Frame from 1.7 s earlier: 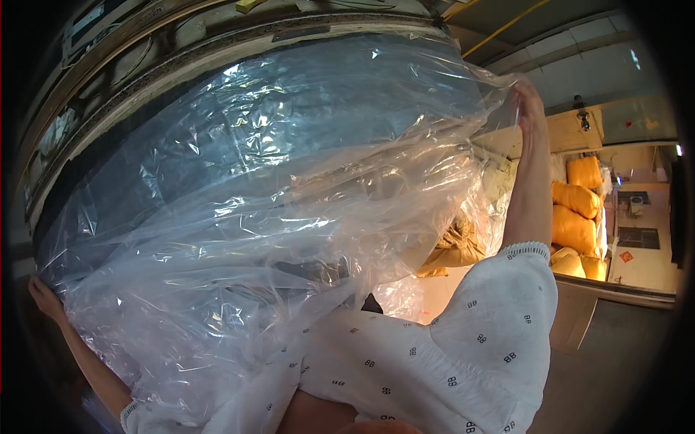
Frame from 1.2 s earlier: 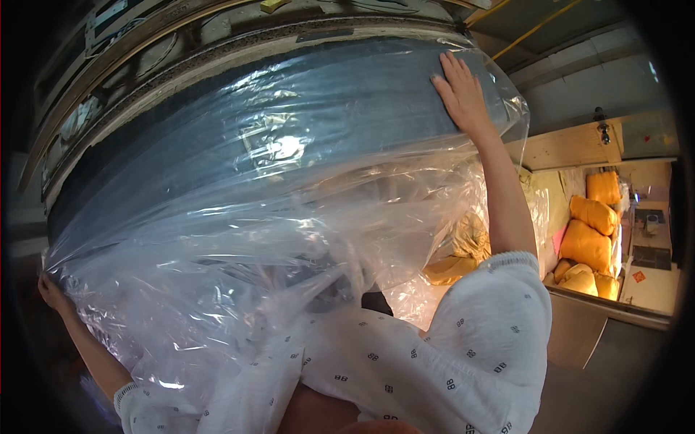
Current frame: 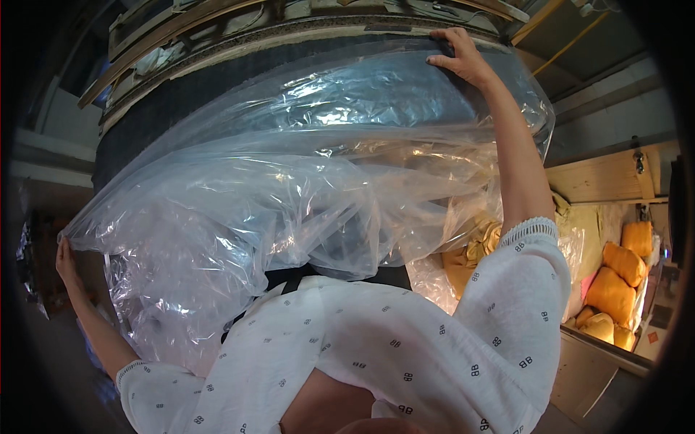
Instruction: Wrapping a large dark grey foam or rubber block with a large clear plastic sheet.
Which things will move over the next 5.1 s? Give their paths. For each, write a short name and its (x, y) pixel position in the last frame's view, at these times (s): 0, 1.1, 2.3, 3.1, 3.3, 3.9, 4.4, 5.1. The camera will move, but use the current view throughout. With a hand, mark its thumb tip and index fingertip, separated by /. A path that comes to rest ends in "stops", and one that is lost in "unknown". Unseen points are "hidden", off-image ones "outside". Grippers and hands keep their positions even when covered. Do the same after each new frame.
large clear plastic sheet: (293, 190) (231, 191) (249, 173) (332, 158) (339, 159) (308, 179) (299, 199) (296, 162)
left hand: (64, 240)/(64, 235) (79, 134)/(82, 136) (101, 127)/(104, 124) (98, 129)/(100, 119) (213, 87)/(209, 82) (118, 195)/(115, 195) (137, 235)/(136, 226) (130, 131)/(133, 131)
right hand: (433, 59)/(436, 35) (525, 25)/(527, 27) (524, 42)/(522, 43) (471, 101)/(488, 79) (496, 92)/(515, 81) (444, 89)/(450, 63) (452, 47)/(457, 38) (474, 38)/(467, 43)

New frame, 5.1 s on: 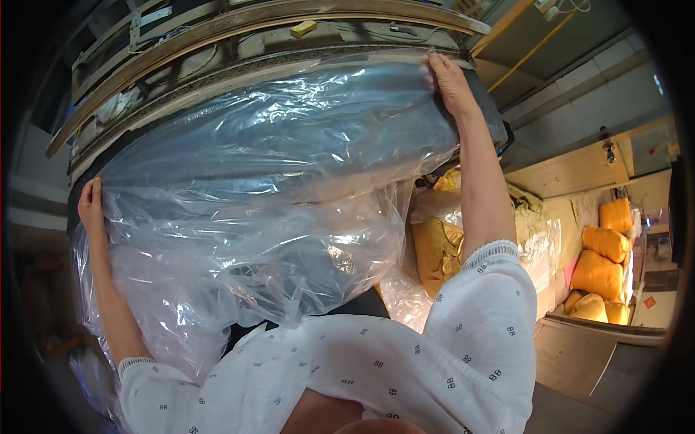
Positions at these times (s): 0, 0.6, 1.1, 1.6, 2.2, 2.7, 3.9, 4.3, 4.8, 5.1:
large clear plastic sheet: (261, 206) (265, 203) (255, 206) (242, 208) (235, 208) (235, 201) (219, 257) (209, 305) (177, 326) (167, 344)
left hand: (95, 182)/(98, 180) (94, 189)/(97, 186) (91, 187)/(92, 182) (102, 136)/(101, 137) (90, 147)/(93, 146) (75, 183)/(77, 182) (108, 269)/(105, 264) (157, 282)/(156, 279) (119, 323)/(120, 325) (118, 365)/(114, 362)
right hand: (430, 56)/(423, 62) (423, 55)/(422, 59) (423, 48)/(422, 48) (415, 41)/(422, 45) (443, 41)/(446, 49) (399, 77)/(403, 69) (477, 194)/(469, 176) (361, 110)/(356, 86) (372, 103)/(371, 76) (205, 112)/(197, 86)

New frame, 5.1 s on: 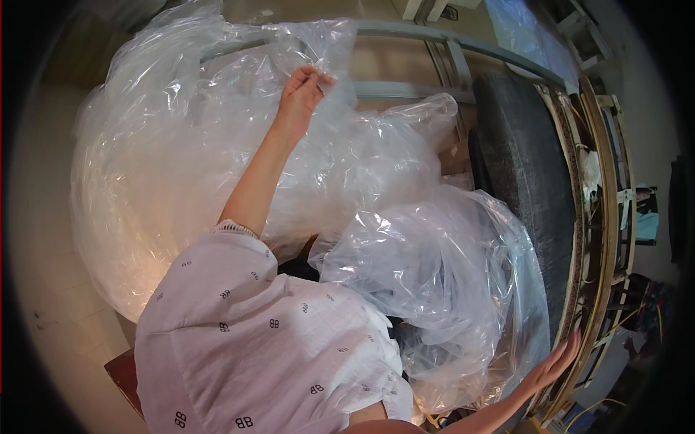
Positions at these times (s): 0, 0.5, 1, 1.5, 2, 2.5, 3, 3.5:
large clear plastic sheet: (358, 184) (298, 166) (360, 182) (349, 215) (316, 196) (385, 218) (481, 242) (495, 341)
left hand: (315, 75)/(320, 70) (395, 195)/(400, 196) (373, 98)/(378, 111) (388, 176)/(377, 157) (294, 143)/(307, 126) (369, 426)/(412, 432) (526, 414)/(531, 421) outside
right hand: (565, 344)/(576, 331) (468, 136)/(460, 121) (578, 201)/(567, 192) (399, 304)/(373, 281) (462, 220)/(445, 188) (605, 349)/(613, 315) unknown

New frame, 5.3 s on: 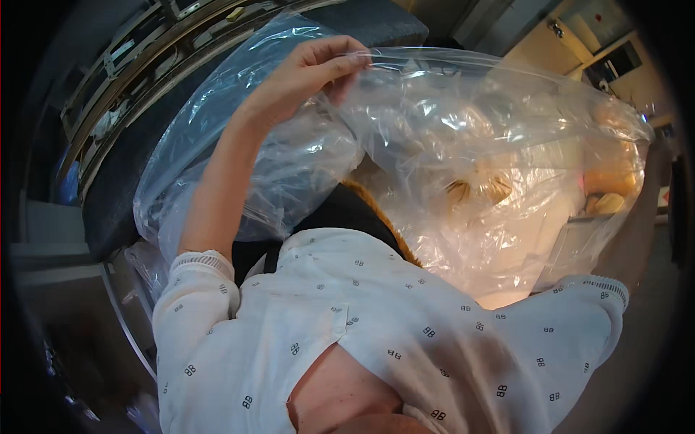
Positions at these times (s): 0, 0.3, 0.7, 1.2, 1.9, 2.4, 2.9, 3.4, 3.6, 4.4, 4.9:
large clear plastic sheet: (380, 146) (346, 139) (315, 142) (247, 187) (233, 166) (235, 162) (244, 142) (308, 113) (315, 117) (320, 123) (331, 146)
left hand: (365, 65)/(367, 70) (353, 51)/(348, 51) (215, 94)/(212, 91) (201, 263)/(198, 258) (262, 99)/(259, 90) (219, 87)/(215, 83) (226, 37)/(225, 36) (255, 22)/(265, 10) (336, 52)/(336, 39) (218, 29)/(220, 22) (101, 98)/(103, 85)
right hand: (647, 132)/(649, 117) (546, 68)/(542, 30) (372, 100)/(368, 100) (297, 118)/(295, 115) (296, 116)/(293, 112) (362, 164)/(361, 160) (383, 149)/(381, 144) (386, 33)/(397, 41) (366, 32)/(380, 45) (426, 130)/(423, 123) (502, 204)/(502, 200)

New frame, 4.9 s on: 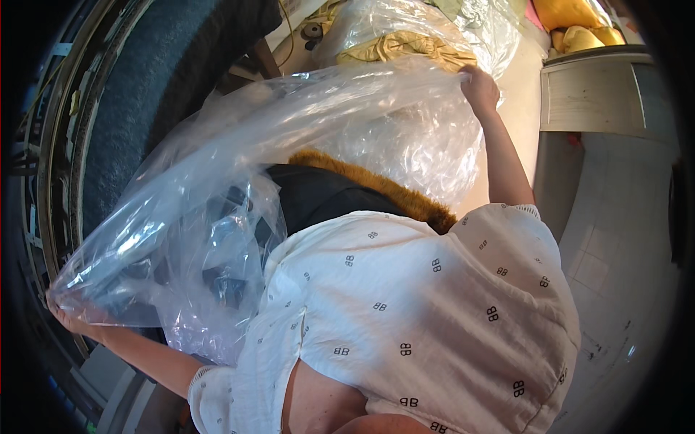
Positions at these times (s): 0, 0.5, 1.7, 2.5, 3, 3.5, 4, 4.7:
large clear plastic sheet: (233, 174) (255, 191) (182, 222) (204, 274) (184, 257) (167, 225) (157, 257) (198, 179)
left hand: (60, 300)/(51, 289) (92, 358)/(93, 356) (134, 367)/(135, 367) (130, 366)/(132, 369) (125, 369)/(125, 368) (119, 352)/(119, 352) (107, 329)/(106, 327) (147, 377)/(147, 378)
right hand: (467, 81)/(465, 76) (511, 145)/(511, 145) outside (209, 258)/(206, 257) (217, 267)/(207, 266) (189, 205)/(165, 176) unknown

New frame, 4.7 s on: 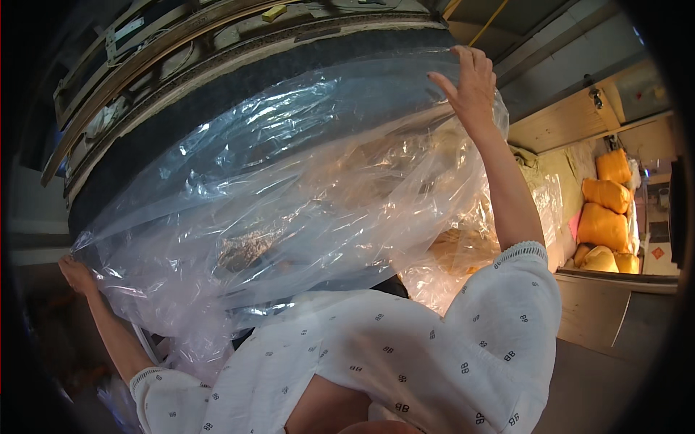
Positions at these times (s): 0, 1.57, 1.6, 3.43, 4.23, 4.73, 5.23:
large clear plastic sheet: (299, 195) (233, 212) (233, 209) (321, 171) (308, 207) (246, 256) (242, 229)
left hand: (68, 258)/(67, 257) (72, 190)/(72, 190) (72, 188)/(72, 187) (116, 103)/(113, 92) (133, 212)/(135, 213) (65, 297)/(67, 293) (64, 227)/(62, 228)
right hand: (442, 69)/(454, 54) (454, 25)/(455, 24) (453, 24)/(453, 23) (497, 68)/(487, 72) (402, 63)/(406, 52) (388, 180)/(385, 155) (449, 221)/(458, 202)

